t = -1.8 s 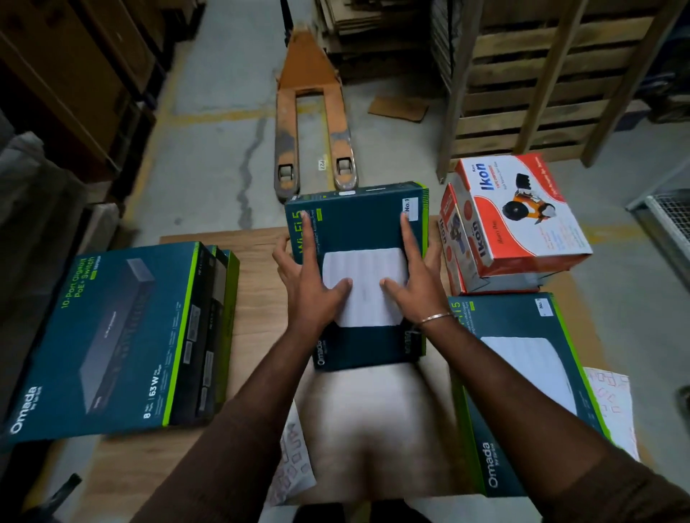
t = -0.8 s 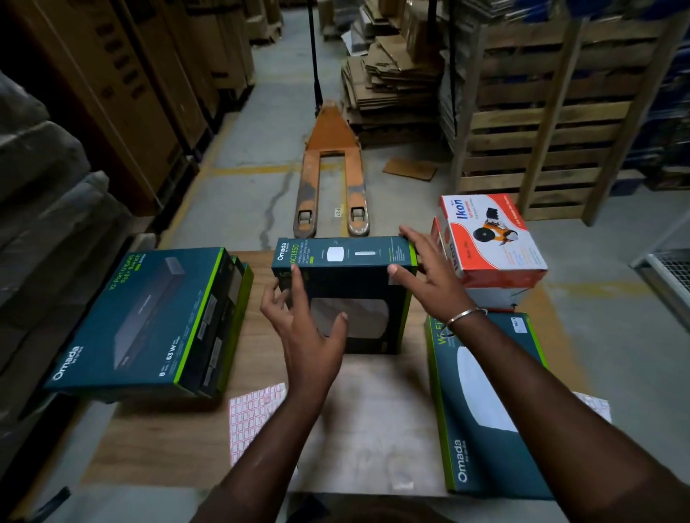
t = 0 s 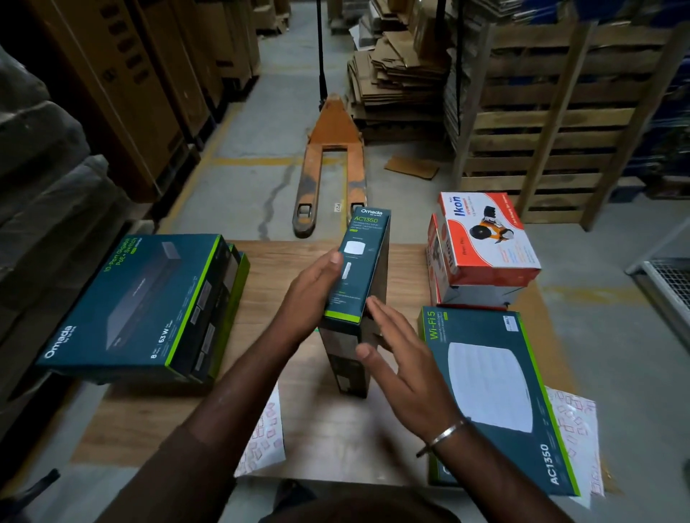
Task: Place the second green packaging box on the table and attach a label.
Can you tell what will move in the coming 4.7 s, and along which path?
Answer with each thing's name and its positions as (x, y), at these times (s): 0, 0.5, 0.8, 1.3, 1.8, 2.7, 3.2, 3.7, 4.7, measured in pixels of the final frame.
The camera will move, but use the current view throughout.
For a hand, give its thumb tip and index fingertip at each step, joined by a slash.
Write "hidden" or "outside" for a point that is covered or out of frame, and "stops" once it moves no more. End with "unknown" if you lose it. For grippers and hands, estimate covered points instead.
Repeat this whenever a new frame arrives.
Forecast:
green Omada Wi-Fi box: (356, 300) (371, 298) (369, 311) (354, 301) (350, 300) (358, 294) stops
sheet of red and white labels: (262, 435) (262, 435) (262, 435) (262, 435) (262, 435) (262, 435) (237, 422) (238, 433) (207, 469)
left hand: (341, 255)/(355, 252) (381, 321)/(353, 263) (345, 317)/(332, 270) (291, 283)/(293, 246) (294, 282)/(289, 241) (256, 377)/(257, 351) (209, 482)/(208, 483) (219, 481)/(219, 486) (206, 479)/(211, 488)
right hand: (360, 344)/(368, 299) (403, 230)/(411, 203) (396, 234)/(397, 215) (404, 283)/(408, 243) (402, 282)/(407, 245) (331, 350)/(319, 340) (270, 463)/(266, 447) (248, 512)/(248, 467) (220, 476)/(213, 470)

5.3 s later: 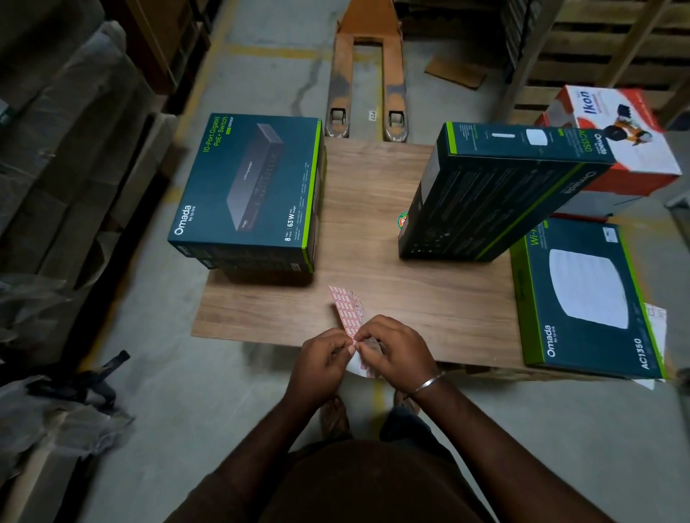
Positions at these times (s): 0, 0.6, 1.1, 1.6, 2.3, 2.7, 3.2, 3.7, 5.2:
sheet of red and white labels: (353, 327) (350, 319) (346, 319) (347, 319) (353, 325) (356, 317) (358, 301) (375, 311) (375, 311)
small red and white label: hidden hidden hidden hidden hidden (363, 317) (370, 311) (395, 293) (544, 154)
left hand: (352, 344)/(357, 351) (348, 346)/(341, 338) (345, 347)/(345, 317) (343, 349)/(347, 318) (348, 353)/(350, 321) (344, 344)/(349, 313) (336, 331)/(337, 307) (360, 291)/(368, 274) (513, 166)/(505, 151)
right hand: (362, 344)/(358, 342) (358, 339)/(357, 339) (355, 342)/(352, 337) (354, 339)/(354, 339) (364, 328)/(361, 330) (373, 321)/(364, 320) (375, 311)/(371, 309) (394, 295)/(397, 285) (559, 157)/(550, 152)

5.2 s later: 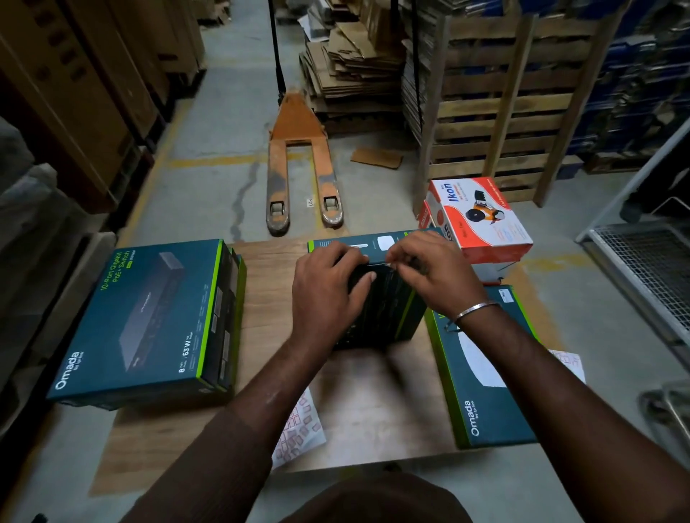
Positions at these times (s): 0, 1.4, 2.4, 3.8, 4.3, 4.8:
green Omada Wi-Fi box: (372, 291) (376, 290) (376, 291) (375, 287) (378, 286) (385, 283)
left hand: (367, 274)/(359, 262) (376, 269)/(359, 263) (379, 268)/(359, 267) (375, 275)/(358, 265) (373, 277)/(359, 264) (419, 255)/(412, 224)
right hand: (400, 264)/(390, 261) (387, 262)/(383, 260) (383, 256)/(384, 234) (378, 253)/(384, 228) (397, 240)/(391, 227) (441, 260)/(449, 232)

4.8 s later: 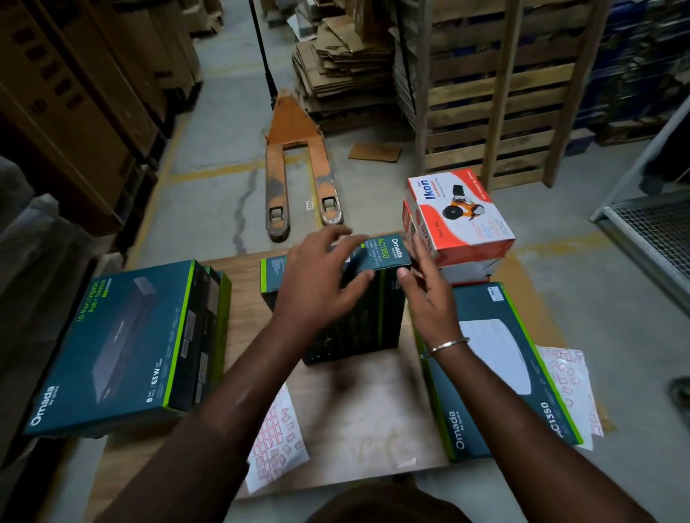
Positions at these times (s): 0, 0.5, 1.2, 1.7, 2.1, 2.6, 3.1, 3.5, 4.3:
green Omada Wi-Fi box: (343, 299) (334, 304) (336, 325) (327, 325) (348, 302) (353, 289) stops
left hand: (369, 270)/(362, 235) (400, 287)/(403, 255) (279, 345)/(282, 289) (417, 320)/(438, 278) (381, 272)/(380, 244) (312, 291)/(303, 265) (310, 289)/(297, 257) (284, 336)/(270, 311) (232, 518)/(235, 510)
right hand: (401, 270)/(410, 238) (376, 333)/(395, 288) (380, 329)/(386, 283) (411, 358)/(434, 308) (410, 318)/(426, 274) (404, 271)/(410, 231) (408, 278)/(416, 232) (397, 316)/(381, 301) (287, 518)/(268, 474)

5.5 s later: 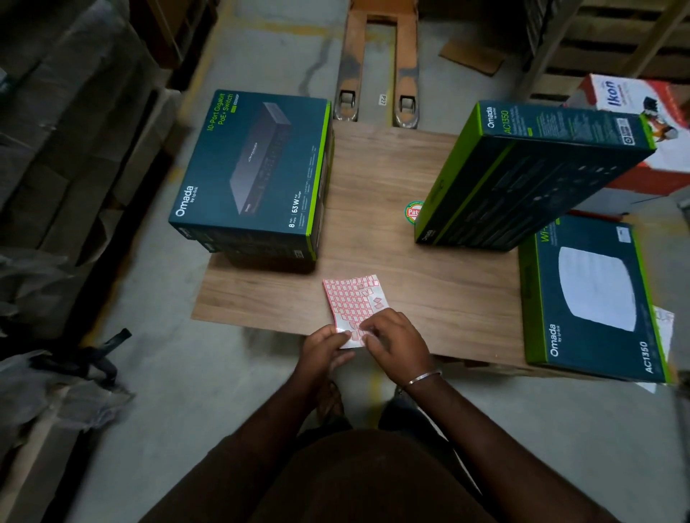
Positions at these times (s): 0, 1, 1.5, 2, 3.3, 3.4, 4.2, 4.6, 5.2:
sheet of red and white labels: (357, 310) (347, 305) (350, 325) (352, 315) (362, 323) (361, 323) (359, 332) (363, 328) (366, 325)
left hand: (348, 336)/(353, 332) (363, 336)/(344, 306) (364, 334)/(342, 297) (361, 331)/(339, 298) (364, 328)/(341, 290) (365, 328)/(341, 290) (363, 328)/(342, 290) (364, 327)/(357, 301) (358, 330)/(361, 307)
right hand: (368, 336)/(364, 328) (370, 328)/(363, 323) (367, 330)/(365, 328) (370, 327)/(370, 326) (371, 323)/(371, 322) (371, 323)/(372, 322) (364, 323)/(373, 326) (371, 322)/(376, 323) (384, 319)/(372, 312)

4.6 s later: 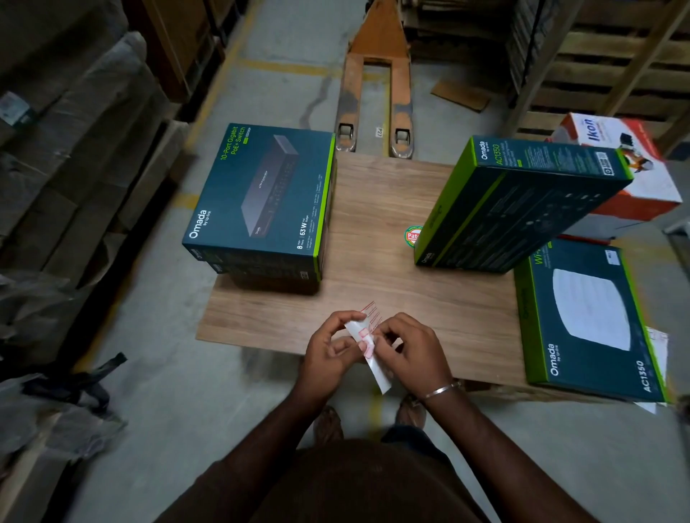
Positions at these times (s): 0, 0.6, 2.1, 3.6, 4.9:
green Omada Wi-Fi box: (512, 202) (512, 202) (512, 202) (539, 199) (539, 204)
sheet of red and white labels: (369, 345) (372, 342) (395, 330) (423, 326) (423, 326)
small red and white label: hidden (379, 334) (400, 326) (565, 228) (611, 163)
left hand: (369, 345)/(362, 319) (363, 349)/(365, 325) (375, 362)/(368, 342) (550, 183)/(557, 155) (553, 182)/(545, 167)
right hand: (376, 340)/(381, 341) (389, 337)/(377, 330) (408, 331)/(402, 325) (574, 230)/(570, 219) (616, 161)/(616, 143)

